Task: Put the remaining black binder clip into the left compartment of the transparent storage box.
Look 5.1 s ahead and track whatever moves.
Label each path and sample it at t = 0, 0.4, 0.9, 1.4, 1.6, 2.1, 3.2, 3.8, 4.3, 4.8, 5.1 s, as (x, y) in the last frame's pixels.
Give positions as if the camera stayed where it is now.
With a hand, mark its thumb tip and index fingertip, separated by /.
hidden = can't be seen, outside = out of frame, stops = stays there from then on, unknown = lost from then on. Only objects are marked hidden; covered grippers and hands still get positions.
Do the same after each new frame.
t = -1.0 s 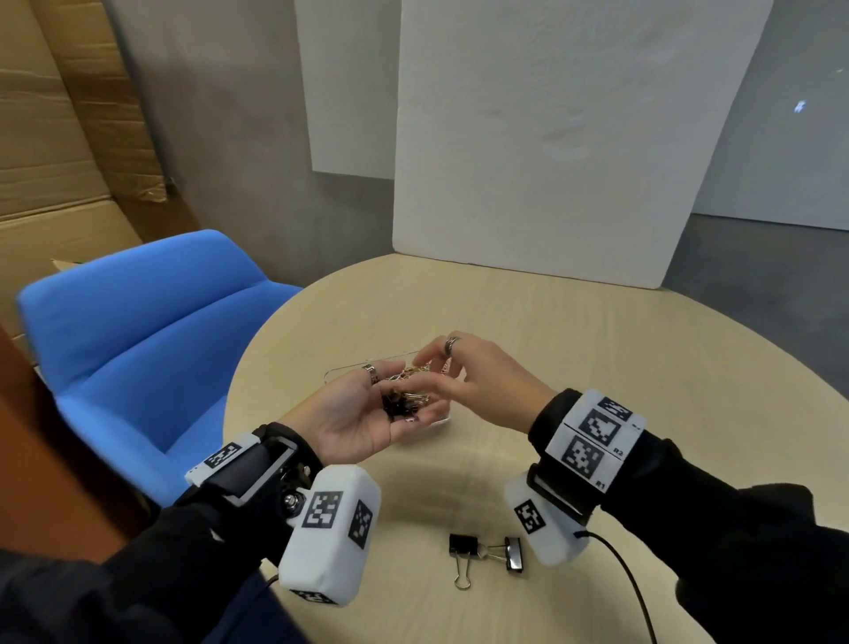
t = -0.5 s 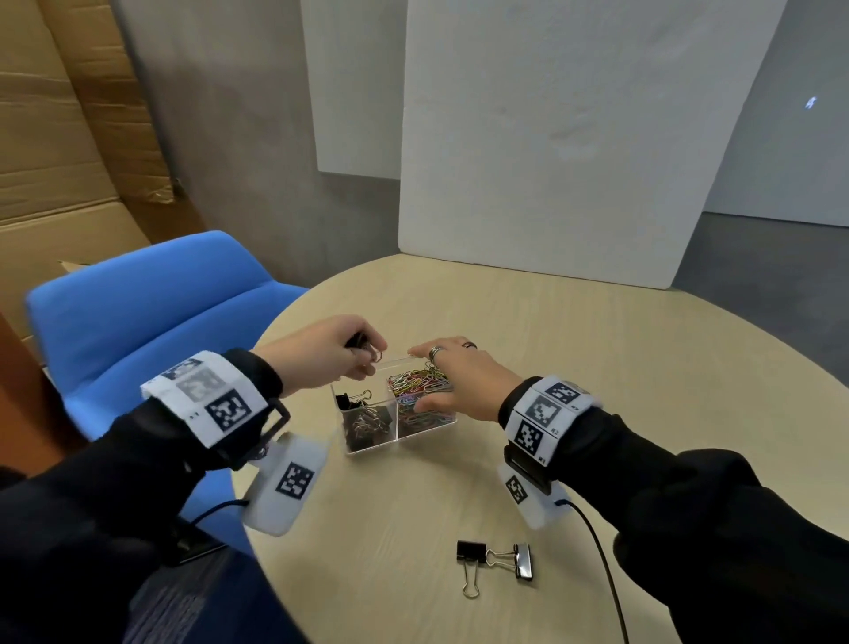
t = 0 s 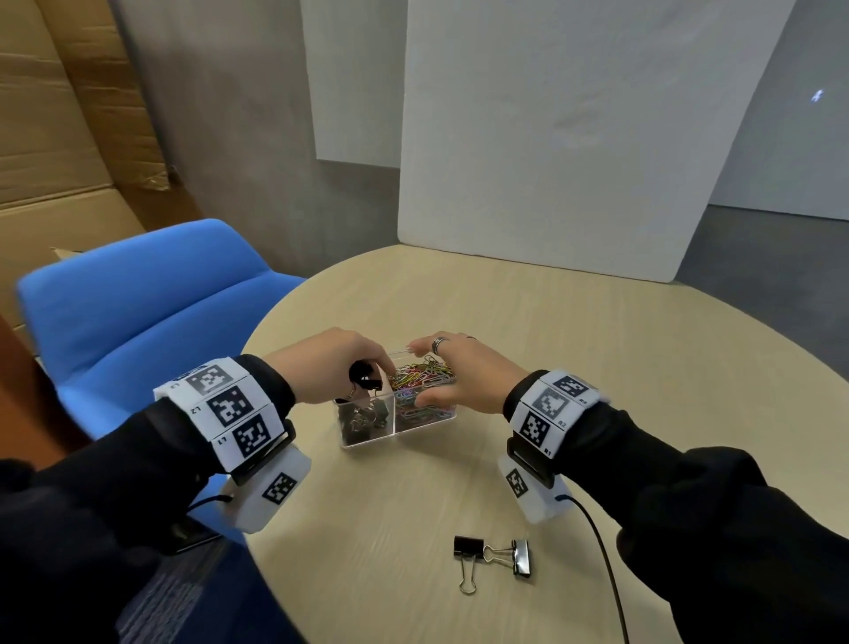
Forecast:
bunch of black binder clips: (365, 376) (358, 393) (358, 393) (358, 393) (358, 393) hidden hidden hidden hidden hidden hidden
black binder clip: (468, 551) (468, 551) (468, 551) (464, 555) (465, 541) (417, 429) (370, 380) hidden hidden hidden hidden
black binder clip: (517, 556) (517, 556) (517, 556) (513, 558) (519, 545) (458, 399) (377, 382) hidden hidden hidden hidden
left hand: (368, 396)/(398, 373) (362, 386)/(400, 342) (464, 459)/(467, 439) (473, 537)/(479, 523) (465, 530)/(480, 511) (433, 399)/(451, 408) (360, 373)/(388, 365) (365, 381)/(373, 374) (355, 383)/(371, 367) (397, 387)/(398, 387) (377, 370)/(384, 377)
right hand: (411, 396)/(407, 344) (414, 396)/(405, 338) (482, 448)/(479, 429) (510, 591)/(510, 543) (516, 559)/(510, 529) (442, 420)/(457, 398) (408, 394)/(405, 341) (410, 394)/(405, 339) (410, 394)/(405, 340) (418, 396)/(408, 341) (419, 396)/(410, 341)

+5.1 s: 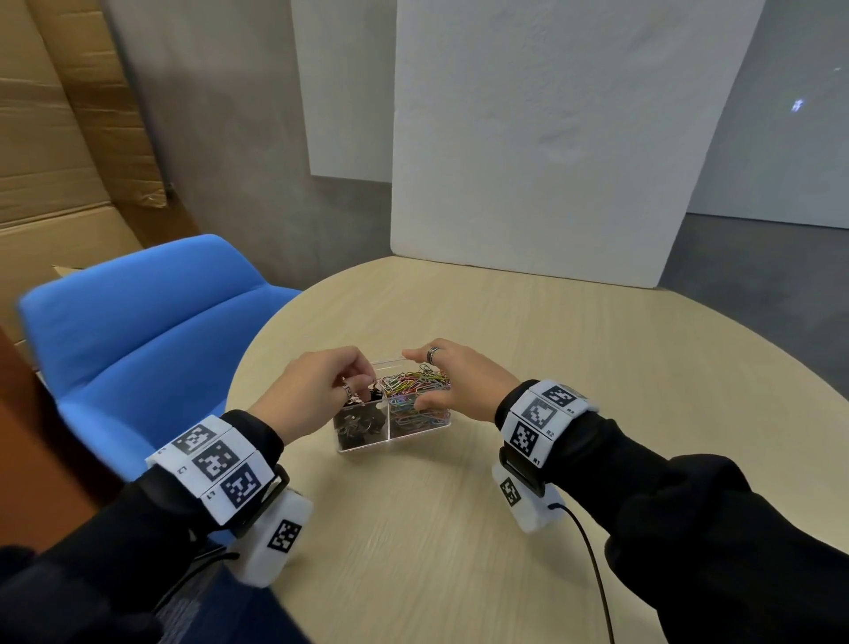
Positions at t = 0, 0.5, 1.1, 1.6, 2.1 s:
transparent storage box: (390, 406) (390, 406) (390, 406) (390, 406) (408, 415)
left hand: (371, 376)/(378, 382) (364, 370)/(370, 380) (358, 366)/(363, 369) (378, 390)/(373, 373) (372, 422)/(380, 365)
right hand: (412, 400)/(402, 348) (411, 400)/(402, 348) (411, 400)/(401, 348) (410, 400)/(400, 347) (447, 406)/(443, 357)

